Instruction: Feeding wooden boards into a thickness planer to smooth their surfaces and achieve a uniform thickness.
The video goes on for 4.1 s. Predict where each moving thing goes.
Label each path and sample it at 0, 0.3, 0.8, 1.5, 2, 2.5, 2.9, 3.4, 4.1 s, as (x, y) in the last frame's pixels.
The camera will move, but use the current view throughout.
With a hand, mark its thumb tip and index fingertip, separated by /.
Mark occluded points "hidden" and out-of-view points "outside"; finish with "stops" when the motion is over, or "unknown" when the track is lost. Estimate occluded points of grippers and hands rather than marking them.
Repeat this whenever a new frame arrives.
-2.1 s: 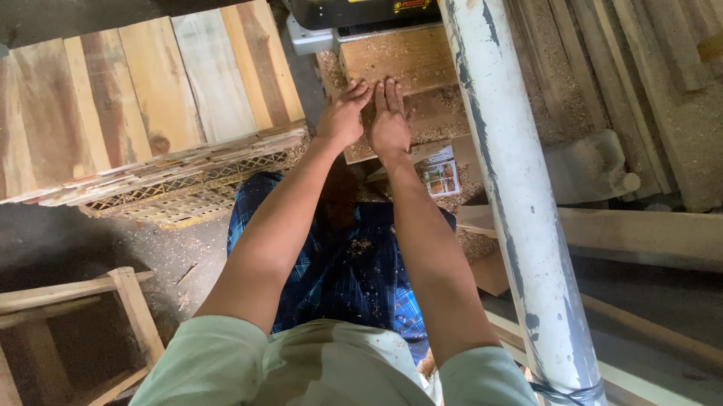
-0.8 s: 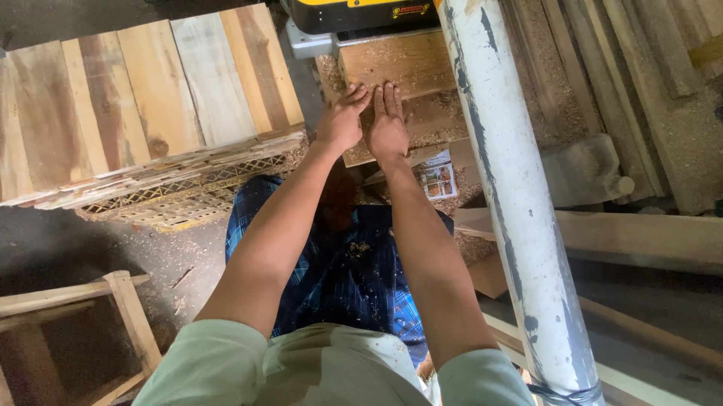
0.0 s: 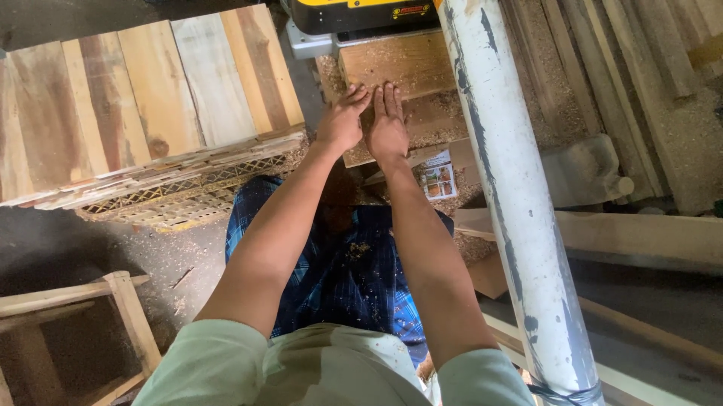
left hand: (357, 120)/(372, 95) (357, 120)/(372, 94) (357, 118)/(371, 94) (349, 80)/(353, 77) (333, 75)/(346, 51) (322, 67)/(337, 42) (352, 103)/(362, 78) (353, 124)/(358, 87) (352, 128)/(360, 92)
right hand: (376, 124)/(380, 90) (375, 124)/(380, 91) (376, 124)/(380, 90) (354, 100)/(356, 70) (428, 75)/(437, 77) (445, 77)/(445, 86) (368, 113)/(380, 82) (364, 127)/(372, 89) (367, 125)/(376, 92)

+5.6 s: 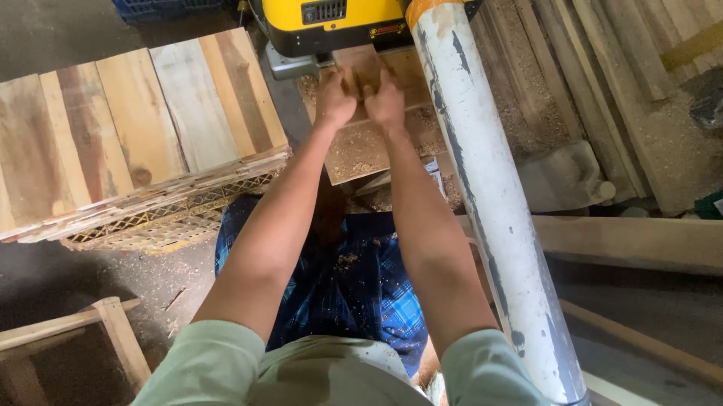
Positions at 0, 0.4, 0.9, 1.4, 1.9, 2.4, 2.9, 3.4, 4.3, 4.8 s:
pinkish-brown wooden board: (359, 68) (346, 79) (346, 126) (376, 99) (371, 107) (301, 104) (95, 156) (20, 183) (23, 170) (13, 164)
left hand: (351, 91)/(345, 70) (347, 113)/(337, 92) (343, 152)/(342, 154) (350, 144)/(349, 131) (350, 150)/(345, 143) (285, 155)/(273, 135) (50, 202)/(51, 192) outside outside outside
right hand: (366, 84)/(380, 59) (355, 100)/(369, 88) (360, 158)/(367, 143) (374, 148)/(378, 132) (374, 153)/(372, 143) (308, 151)/(302, 147) (106, 236)/(76, 184) (16, 246)/outside (5, 229)/outside (44, 226)/(15, 192)

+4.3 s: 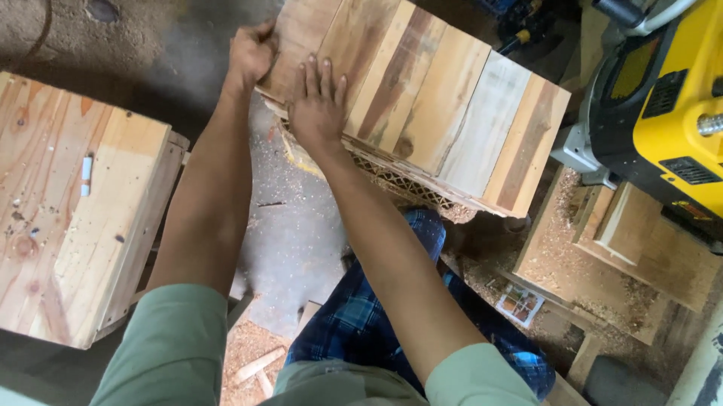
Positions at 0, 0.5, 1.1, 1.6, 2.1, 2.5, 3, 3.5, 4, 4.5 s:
pinkish-brown wooden board: (298, 41) (303, 35) (289, 25) (289, 25) (289, 25) (289, 25) (289, 25) (289, 25) (289, 25) hidden
brown wooden board with pale edge: (630, 223) (630, 223) (630, 223) (648, 249) (619, 255) (650, 286) (623, 271) (546, 182) (346, 84) (297, 47)
left hand: (275, 37)/(279, 21) (311, 68)/(293, 36) (494, 177)/(495, 152) (622, 272)/(637, 249) (581, 255)/(574, 231) (577, 282)/(585, 264) (579, 263)/(586, 244) (493, 199)/(497, 175) (313, 86)/(322, 82) (261, 29)/(265, 12)
right hand: (288, 101)/(301, 62) (322, 128)/(331, 88) (495, 198)/(515, 178) (629, 269)/(670, 274) (584, 295)/(587, 279) (605, 313)/(615, 301) (594, 292)/(601, 286) (522, 230)/(518, 219) (325, 159)/(356, 110) (288, 104)/(313, 56)

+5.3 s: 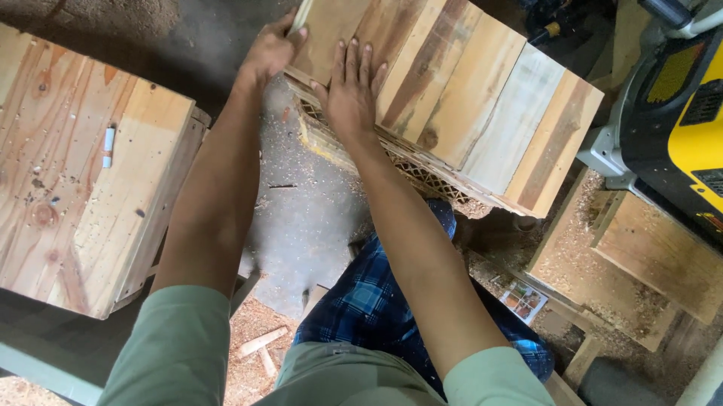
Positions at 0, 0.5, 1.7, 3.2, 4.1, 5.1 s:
light tan wooden board: hidden hidden hidden (721, 258) (721, 258) (687, 271)
left hand: (307, 29)/(299, 10) (310, 25)/(301, 5) (336, 49)/(321, 15) (609, 269)/(634, 251) (612, 220)/(640, 221) (629, 278)/(625, 256)
right hand: (311, 82)/(343, 42) (312, 80)/(343, 39) (360, 121)/(375, 78) (614, 287)/(650, 274) (692, 287)/(671, 285) (642, 278)/(654, 281)

